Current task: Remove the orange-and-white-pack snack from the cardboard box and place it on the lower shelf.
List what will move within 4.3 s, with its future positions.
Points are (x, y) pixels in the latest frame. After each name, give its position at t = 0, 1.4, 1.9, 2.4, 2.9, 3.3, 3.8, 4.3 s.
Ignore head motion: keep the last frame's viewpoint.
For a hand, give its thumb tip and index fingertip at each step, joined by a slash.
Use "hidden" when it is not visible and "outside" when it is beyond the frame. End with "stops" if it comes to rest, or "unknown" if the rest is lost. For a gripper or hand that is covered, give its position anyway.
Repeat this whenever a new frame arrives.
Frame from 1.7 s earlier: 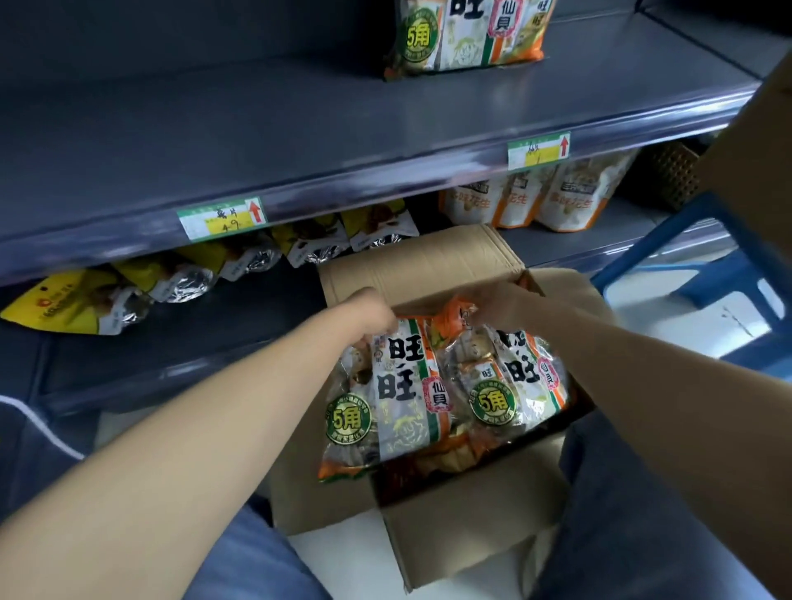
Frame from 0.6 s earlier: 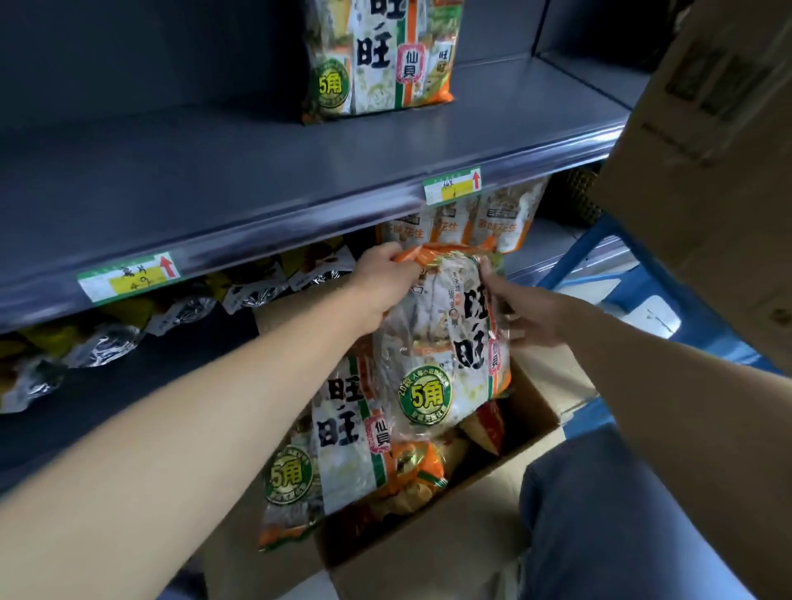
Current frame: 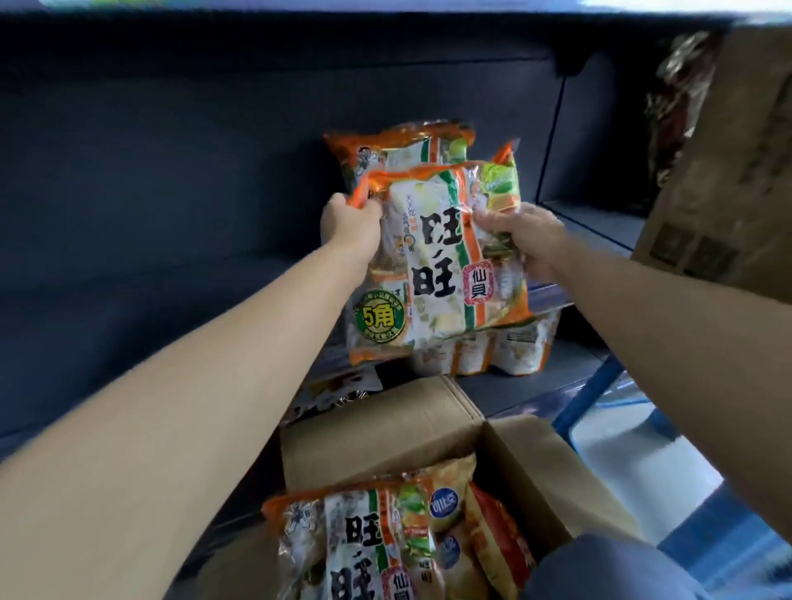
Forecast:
orange-and-white rice cracker pack: (436, 257) (370, 242) stops
orange-and-white rice cracker pack: (359, 547) (359, 547) (355, 596) (366, 583) (397, 499) (442, 312) (439, 219) (447, 216)
left hand: (373, 195)/(369, 204) (357, 352)/(367, 351) (323, 533)/(299, 530) (332, 544)/(321, 543) (380, 450)/(351, 393) (402, 280)/(363, 222) (395, 254)/(368, 192) (414, 235)/(381, 191)
right hand: (467, 220)/(475, 224) (403, 330)/(411, 342) (402, 497)/(427, 485) (391, 521)/(418, 533) (423, 449)/(460, 450) (463, 262)/(490, 279) (463, 217)/(502, 192) (472, 214)/(495, 196)

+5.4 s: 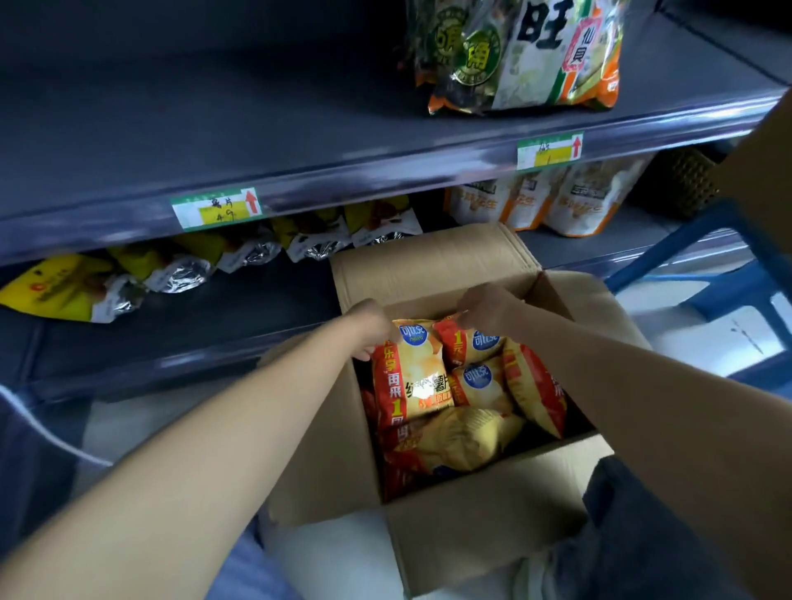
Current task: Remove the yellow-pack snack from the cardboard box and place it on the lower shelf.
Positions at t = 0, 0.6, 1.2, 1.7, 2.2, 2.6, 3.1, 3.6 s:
yellow potato chip bag: (411, 371) (411, 372) (407, 345) (343, 260) outside (56, 4) (84, 2) outside
yellow potato chip bag: (470, 339) (475, 335) (487, 307) (478, 227) (268, 1) outside outside outside
left hand: (401, 339)/(388, 334) (414, 342)/(393, 344) (395, 315)/(388, 315) (317, 205)/(306, 203) outside outside (98, 29)/outside (105, 34)/outside
right hand: (458, 319)/(455, 314) (500, 320)/(501, 293) (522, 261)/(518, 264) (480, 106)/(479, 119) outside outside (219, 2)/outside (246, 26)/outside

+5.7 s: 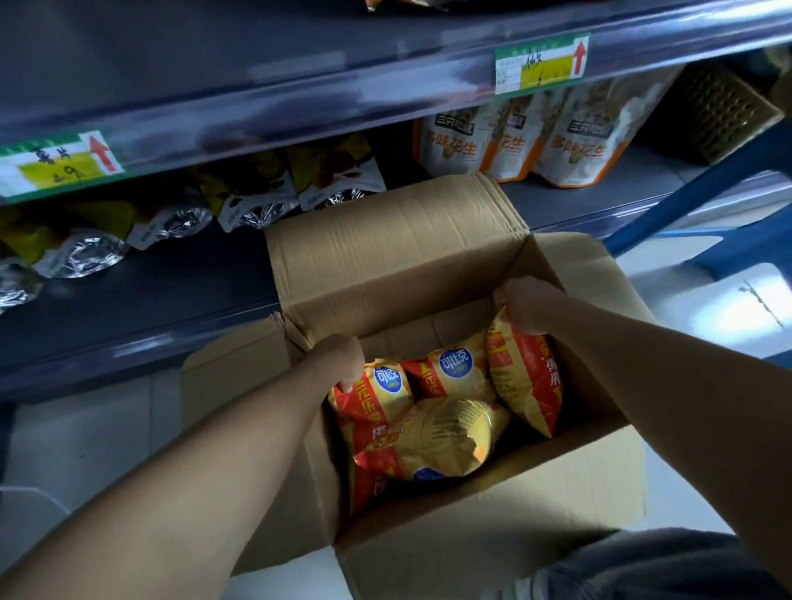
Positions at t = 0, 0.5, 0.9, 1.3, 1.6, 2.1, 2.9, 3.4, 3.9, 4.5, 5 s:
yellow potato chip bag: (375, 402) (364, 334) (145, 229) outside outside outside outside outside outside stops
yellow potato chip bag: (525, 369) (472, 340) (353, 141) outside outside outside outside outside outside stops
yellow potato chip bag: (436, 439) (436, 439) (436, 439) (436, 439) (436, 439) (436, 439) (436, 439) (436, 439) (436, 439) (436, 439) (411, 434)
left hand: (358, 382)/(344, 369) (315, 290)/(325, 294) (81, 43)/(45, 32) unknown
right hand: (508, 312)/(501, 311) (509, 222)/(487, 214) outside unknown

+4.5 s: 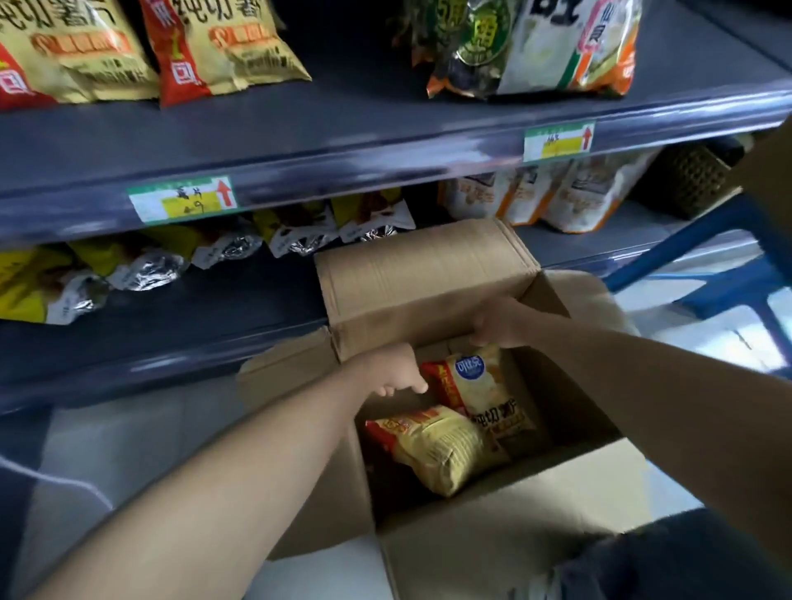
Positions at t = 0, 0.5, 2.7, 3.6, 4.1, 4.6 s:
yellow potato chip bag: (436, 445) (440, 444) outside (51, 52) outside (35, 20)
yellow potato chip bag: (483, 393) (489, 388) hidden outside outside outside
left hand: (426, 389)/(408, 378) (445, 422)/(417, 418) (127, 142)/(124, 105) (23, 20)/outside (65, 79)/outside outside
right hand: (469, 335)/(478, 336) (468, 385)/(486, 353) unknown

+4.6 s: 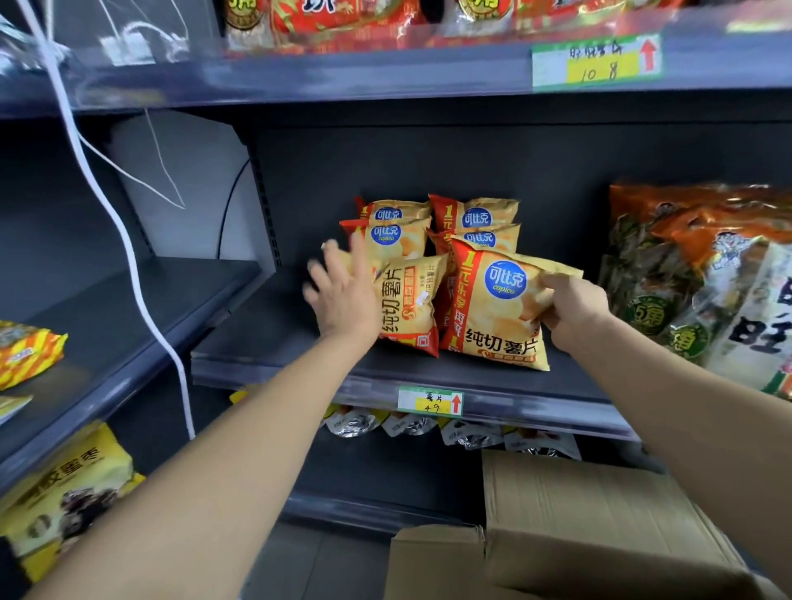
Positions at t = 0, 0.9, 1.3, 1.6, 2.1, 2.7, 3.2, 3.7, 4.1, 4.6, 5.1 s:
orange-and-white rice cracker pack: (746, 315) (746, 315) (746, 315) (746, 315) (746, 315) (746, 315) (746, 315) (760, 308) (767, 306) (756, 302) (756, 302)
yellow potato chip bag: (406, 303) (386, 291) (391, 284) (387, 277) (387, 279) (384, 276) stops
yellow potato chip bag: (501, 306) (499, 301) (482, 289) (486, 289) (478, 284) (476, 289) (482, 289) (480, 283) (484, 283) (490, 288) (485, 281)
left hand: (370, 297)/(354, 234) (411, 315)/(336, 259) (410, 310)/(346, 254) (408, 308)/(340, 265) (396, 318)/(342, 257) (408, 313)/(354, 262) (461, 301)/(446, 286) (516, 308)/(506, 258) (511, 309)/(504, 257) (504, 306)/(491, 254) (486, 282)/(502, 258)
right hand: (537, 280)/(544, 278) (473, 331)/(537, 310) (464, 327)/(515, 302) (463, 326)/(521, 303) (468, 290)/(492, 285) (495, 290)/(520, 293) (510, 271)/(515, 296) (710, 321)/(791, 275) (695, 324)/(765, 269) (603, 306)/(609, 275) (559, 299)/(545, 282)

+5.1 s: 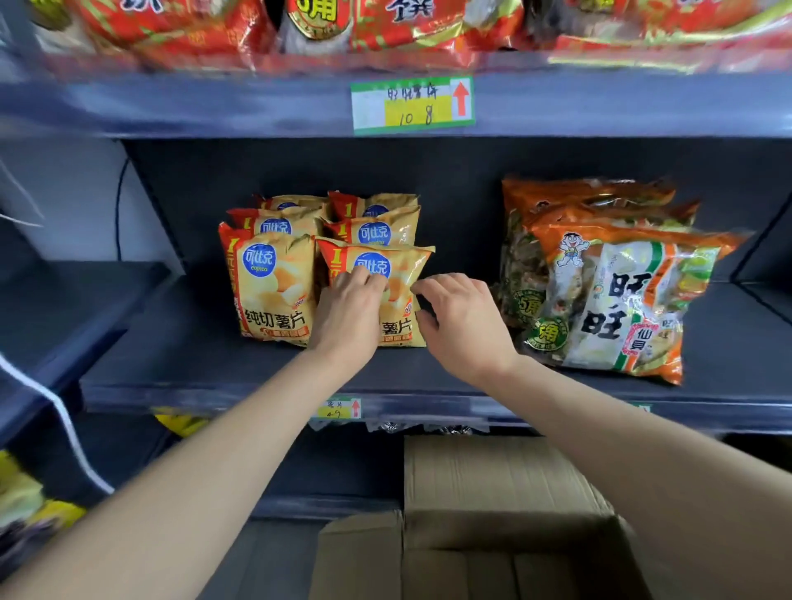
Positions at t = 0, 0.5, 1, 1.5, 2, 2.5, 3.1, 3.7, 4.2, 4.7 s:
red snow cracker pack: (155, 31) (155, 31) (155, 31) (155, 31) (189, 39) (208, 58) (212, 71) (180, 84) stops
red snow cracker pack: (402, 27) (402, 27) (402, 27) (402, 27) (409, 10) (411, 13) (410, 4) outside outside outside
red snow cracker pack: (662, 25) (662, 25) (662, 25) (662, 25) (662, 25) (662, 25) (662, 25) (655, 25) (622, 68) (627, 36)
left hand: (362, 301)/(380, 273) (275, 95)/(334, 105) unknown
right hand: (426, 316)/(416, 299) (462, 79)/(413, 76) outside outside (333, 15)/(323, 25) (339, 31)/(331, 38) (359, 24)/(339, 17) outside (593, 68)/(627, 76) outside/(744, 9)

